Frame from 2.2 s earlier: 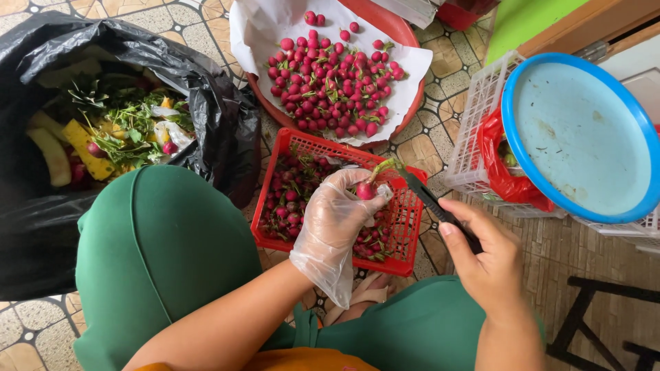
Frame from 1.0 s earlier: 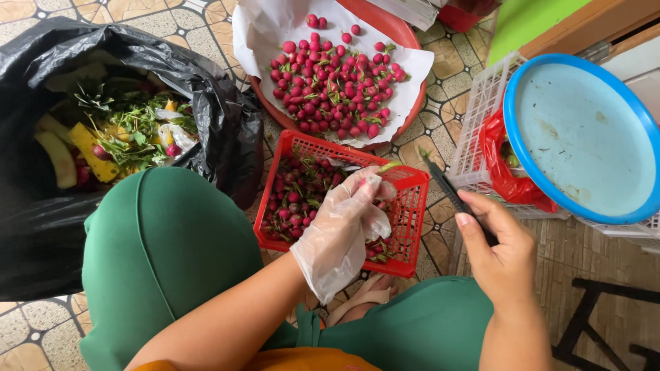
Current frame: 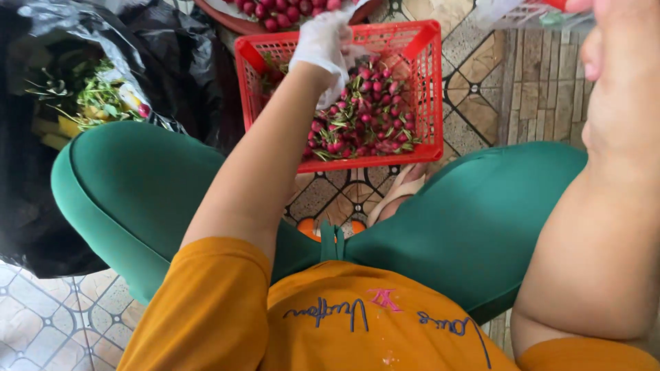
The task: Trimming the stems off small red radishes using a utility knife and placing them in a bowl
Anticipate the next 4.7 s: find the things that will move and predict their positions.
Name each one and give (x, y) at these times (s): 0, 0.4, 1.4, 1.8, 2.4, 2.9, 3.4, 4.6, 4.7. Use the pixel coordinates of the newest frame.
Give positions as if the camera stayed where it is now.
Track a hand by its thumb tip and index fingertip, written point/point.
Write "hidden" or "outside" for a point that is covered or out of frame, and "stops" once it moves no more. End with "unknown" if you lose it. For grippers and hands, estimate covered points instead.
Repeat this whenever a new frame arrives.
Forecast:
black utility knife: hidden hidden hidden hidden outside outside outside (480, 64) (482, 79)
oblong red radish with short stem: hidden hidden hidden hidden hidden hidden hidden (345, 64) (324, 91)
left hand: (342, 20)/(347, 19) (357, 137)/(345, 145) (339, 153)/(358, 148) (368, 142)/(390, 139) (384, 150)/(378, 147) (363, 127)/(368, 121) (362, 86)/(373, 85) (336, 32)/(354, 59) (306, 63)/(333, 73)
right hand: outside/(598, 29) (640, 30)/(631, 80) (616, 39)/(613, 92) (644, 23)/(608, 37) outside outside (79, 33)/outside (497, 96)/(488, 79) (496, 106)/(486, 74)

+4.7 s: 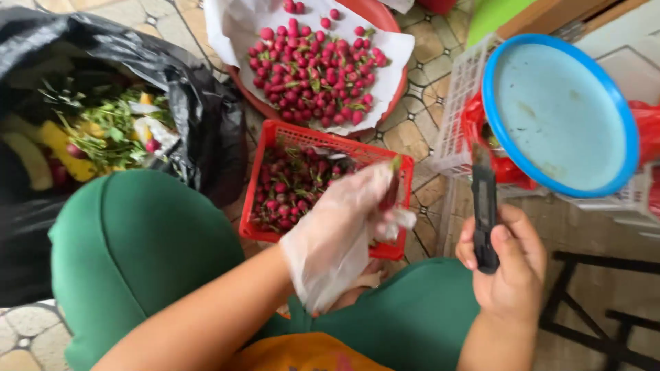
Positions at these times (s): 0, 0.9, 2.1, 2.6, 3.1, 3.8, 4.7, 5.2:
black utility knife: (485, 211) (406, 208) (442, 179) (444, 182) (429, 196) (417, 203) stops
oblong red radish with short stem: (390, 190) (355, 189) (410, 182) (401, 176) (362, 182) (371, 174) (365, 166) (376, 167)
left hand: (390, 171)/(395, 180) (336, 170)/(377, 189) (408, 161)/(417, 167) (403, 166)/(410, 162) (357, 171)/(369, 172) (383, 179)/(376, 167) (374, 172)/(364, 156) (382, 170)/(381, 161)
right hand: (495, 230)/(485, 209) (424, 234)/(425, 213) (449, 207)/(459, 187) (451, 205)/(460, 183) (439, 215)/(442, 196) (428, 220)/(427, 202) stops

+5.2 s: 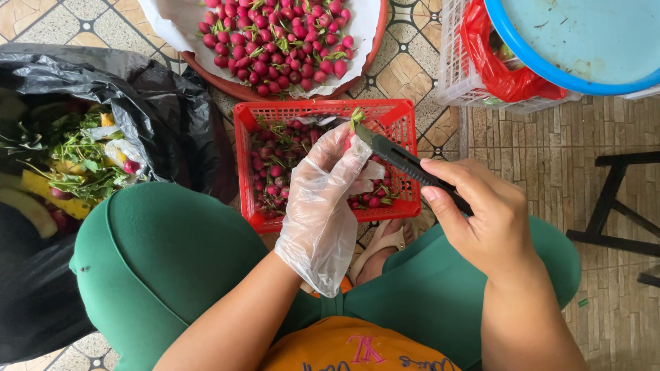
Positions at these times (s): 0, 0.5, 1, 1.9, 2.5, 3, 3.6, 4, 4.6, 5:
black utility knife: (406, 165) (412, 159) (408, 159) (422, 145) (408, 130) (409, 131) (432, 145) (431, 155) (428, 150) (442, 153)
oblong red radish with short stem: (352, 139) (359, 149) (368, 159) (342, 153) (340, 143) (345, 144) (329, 113) (334, 138) (355, 142) (351, 137)
left hand: (357, 144)/(358, 128) (367, 159)/(362, 132) (364, 154)/(377, 144) (339, 141)/(337, 140) (336, 134)/(347, 136) (347, 128)/(339, 131) (316, 127)/(325, 107) (326, 135)/(339, 115) (345, 152)/(347, 125) (378, 140)/(361, 121)
right hand: (430, 187)/(427, 166) (433, 182)/(430, 161) (434, 181)/(429, 159) (438, 168)/(435, 147) (429, 147)/(425, 129) (429, 154)/(421, 136) (446, 171)/(444, 149) (448, 181)/(445, 157) (448, 177)/(444, 154) (460, 175)/(457, 152)

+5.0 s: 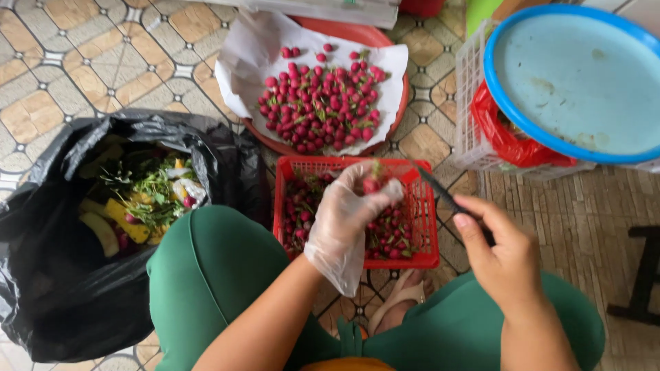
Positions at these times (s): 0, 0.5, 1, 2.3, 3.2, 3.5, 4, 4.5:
black utility knife: (449, 200) (557, 191) (569, 227) (555, 194) (502, 192) (468, 208) (441, 202) (443, 194)
red radish with thick green stem: hidden hidden hidden hidden (386, 183) (364, 191) (323, 183) (348, 186)
left hand: (393, 185)/(380, 172) (329, 145)/(318, 148) (361, 184)/(358, 162) (395, 261)/(401, 256) (393, 194)/(390, 161) (361, 178)/(373, 170) (328, 193)/(338, 147) (381, 196)/(359, 160)
right hand: (465, 219)/(462, 201) (572, 185)/(561, 182) (584, 227)/(552, 209) (563, 188)/(542, 193) (522, 202)/(507, 185) (486, 218)/(470, 207) (459, 213)/(448, 202) (459, 206)/(452, 196)

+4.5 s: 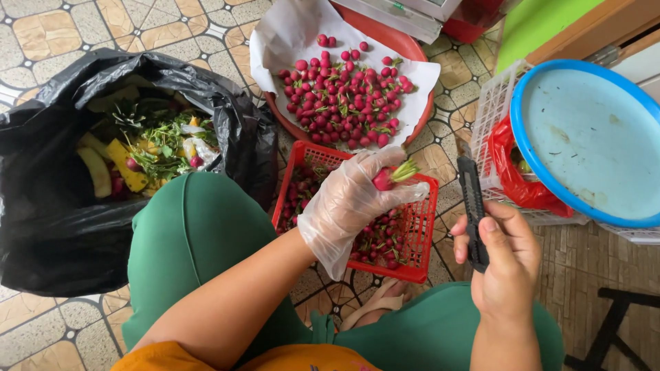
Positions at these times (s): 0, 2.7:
left hand: (417, 196)/(401, 157) (387, 253)/(383, 254)

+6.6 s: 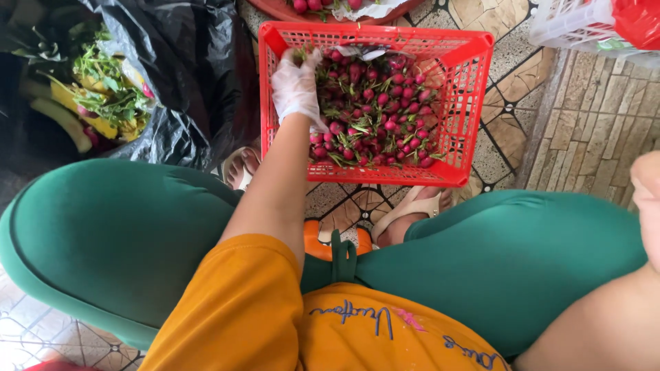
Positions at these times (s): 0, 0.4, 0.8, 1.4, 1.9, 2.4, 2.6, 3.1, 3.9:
black utility knife: hidden outside outside outside outside (420, 150) (390, 158) (388, 143) (429, 148)
round red radish with long green stalks: hidden (356, 73) (361, 147) (351, 112) (364, 110) (337, 75) (329, 74) (324, 75) (325, 81)
left hand: (318, 49)/(306, 58) (371, 89)/(357, 60) (405, 169)/(391, 121) (330, 105)/(403, 99) (337, 105)/(404, 89) (337, 68)/(344, 59) (326, 72)/(345, 46) (312, 77)/(326, 51) (307, 76)/(342, 56)

